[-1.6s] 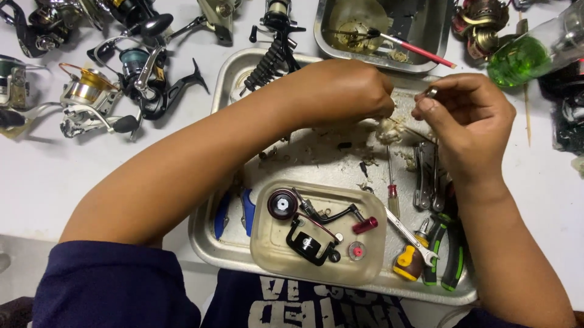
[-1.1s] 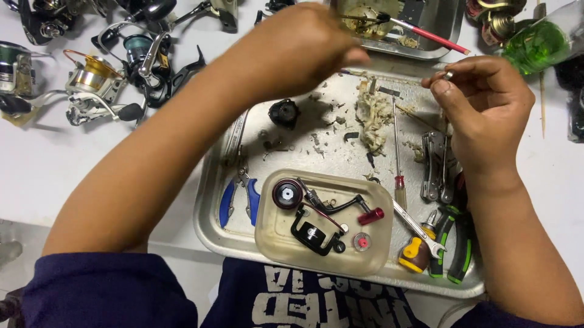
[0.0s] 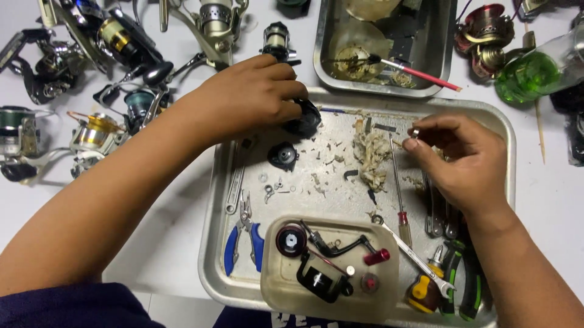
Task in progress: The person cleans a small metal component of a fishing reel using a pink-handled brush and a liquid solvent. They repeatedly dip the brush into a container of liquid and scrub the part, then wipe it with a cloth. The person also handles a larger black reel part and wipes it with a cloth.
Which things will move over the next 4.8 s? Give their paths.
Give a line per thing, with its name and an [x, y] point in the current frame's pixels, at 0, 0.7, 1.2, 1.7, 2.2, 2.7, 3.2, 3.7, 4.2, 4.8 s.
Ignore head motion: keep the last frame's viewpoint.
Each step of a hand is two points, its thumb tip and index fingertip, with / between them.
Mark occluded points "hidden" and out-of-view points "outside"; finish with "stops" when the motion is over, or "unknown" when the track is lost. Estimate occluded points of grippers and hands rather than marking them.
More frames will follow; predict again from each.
black reel body: [303, 118] [383, 116] [384, 128] [384, 133] [383, 131] [380, 135] [381, 137] stops
small silver bearing: [414, 132] [428, 132] [422, 129] [395, 136] [393, 138] [392, 139] [391, 137] [390, 138] hidden hidden
left hand: [272, 108]/[281, 112] [367, 98]/[364, 104] [373, 126]/[384, 109] [378, 137]/[383, 126] [376, 138]/[381, 127] [378, 144]/[378, 134] [380, 136]/[380, 130] [380, 140]/[377, 131] [388, 155]/[382, 137] [389, 158]/[385, 141]
right hand: [407, 144]/[417, 128] [420, 141]/[434, 123] [414, 134]/[425, 119] [397, 139]/[402, 131] [394, 139]/[401, 136] [395, 139]/[401, 138] [394, 141]/[397, 135] [401, 143]/[396, 140] [406, 155]/[414, 143] [402, 154]/[404, 139]

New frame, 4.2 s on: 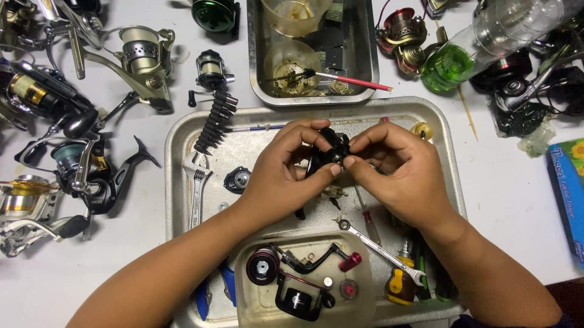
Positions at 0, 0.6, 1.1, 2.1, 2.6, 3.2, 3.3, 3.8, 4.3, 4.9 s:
black reel body: [328, 151] [325, 153] [324, 152] [288, 119] [220, 153] [224, 155] [226, 154] [227, 157] [225, 149] [225, 149]
left hand: [335, 166]/[326, 150] [336, 169]/[328, 154] [332, 170]/[328, 158] [294, 125]/[297, 101] [228, 164]/[231, 143] [226, 163]/[230, 147] [228, 163]/[231, 145] [231, 168]/[234, 147] [284, 9]/outside outside
right hand: [352, 162]/[357, 150] [348, 163]/[345, 149] [344, 166]/[345, 152] [328, 5]/[332, 2] [295, 9]/[284, 16] outside outside outside outside [337, 1]/outside

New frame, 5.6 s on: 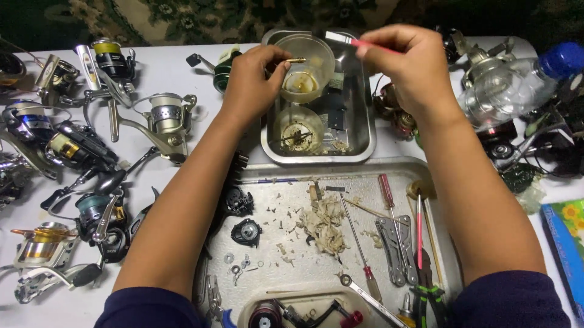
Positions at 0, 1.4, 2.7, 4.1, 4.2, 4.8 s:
pink-handled brush: [360, 44] [337, 49] [350, 47] [337, 64] [339, 63] [341, 53]
left hand: [287, 63]/[291, 58] [290, 68]/[292, 63] [289, 65]/[290, 67] [299, 76]/[300, 69] stops
right hand: [357, 52]/[360, 42] [320, 58]/[324, 51] [337, 50]/[339, 43] [319, 69]/[320, 61] [320, 65]/[322, 59] [324, 64]/[328, 44]

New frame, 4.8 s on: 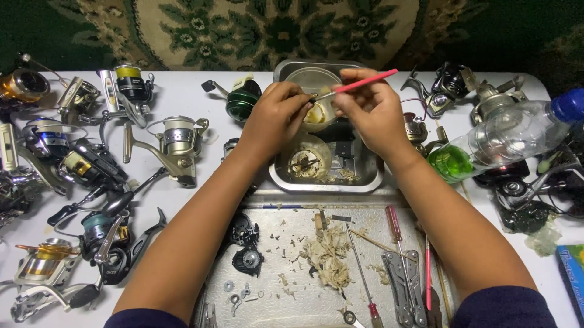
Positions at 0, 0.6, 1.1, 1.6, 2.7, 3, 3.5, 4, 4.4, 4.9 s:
pink-handled brush: [351, 86] [354, 87] [364, 82] [350, 95] [346, 102] [351, 98] [345, 105] [358, 94] [354, 94] [353, 95]
left hand: [307, 104]/[310, 101] [306, 105]/[310, 102] [298, 96]/[306, 89] [299, 93]/[301, 88] [298, 90]/[299, 88] [298, 88]/[299, 91] [297, 87]/[297, 94] stops
right hand: [334, 97]/[339, 78] [341, 89]/[341, 88] [354, 82]/[353, 79] [335, 95]/[337, 91] [328, 102]/[329, 99] [335, 98]/[335, 92] [330, 102]/[330, 98] [342, 93]/[341, 90] [336, 95]/[336, 91] [339, 93]/[340, 88]

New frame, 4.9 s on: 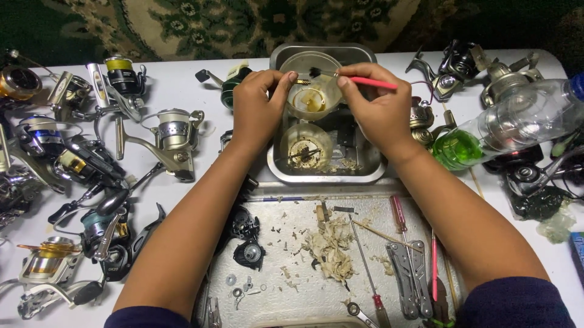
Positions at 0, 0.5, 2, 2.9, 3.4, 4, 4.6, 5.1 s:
pink-handled brush: [353, 79] [353, 77] [345, 94] [359, 73] [338, 98] stops
small brass pinion gear: [300, 81] [301, 81] [306, 83] [308, 90] [299, 81] stops
translucent plastic cup: [311, 85] [311, 85] [315, 73] [312, 84] stops
left hand: [293, 73]/[292, 85] [294, 78]/[293, 82] [303, 83]/[300, 82] [304, 88]/[301, 89] [292, 75]/[290, 82] stops
right hand: [337, 78]/[338, 72] [339, 82]/[339, 79] [336, 96]/[333, 90] [355, 67]/[355, 67] [329, 100]/[324, 95] [325, 96]/[323, 93] [329, 92]/[328, 88] [331, 96]/[328, 93]

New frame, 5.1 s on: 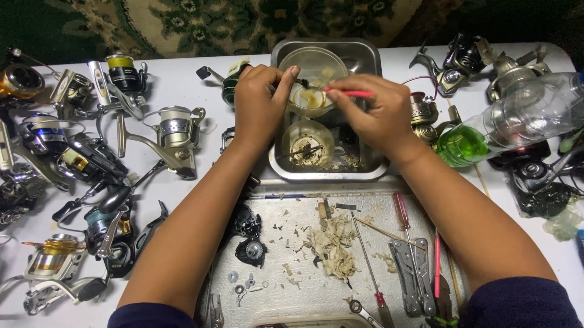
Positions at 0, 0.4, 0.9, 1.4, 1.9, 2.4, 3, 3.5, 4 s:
pink-handled brush: [339, 91] [341, 88] [343, 89] [348, 83] [348, 82] [357, 73] [361, 69] [351, 75] [350, 76]
left hand: [294, 70]/[288, 87] [292, 68]/[287, 86] [298, 71]/[298, 75] [298, 79]/[300, 72] [294, 78]/[298, 66] [292, 72]/[295, 65] [293, 74]/[293, 58] [300, 84]/[288, 45] [301, 87]/[290, 45]
right hand: [332, 92]/[329, 90] [333, 87]/[331, 84] [331, 89]/[331, 86] [335, 81]/[337, 79] [337, 84]/[337, 80] [350, 71]/[352, 67] [355, 68]/[357, 62] [346, 74]/[345, 67] [347, 76]/[345, 71]

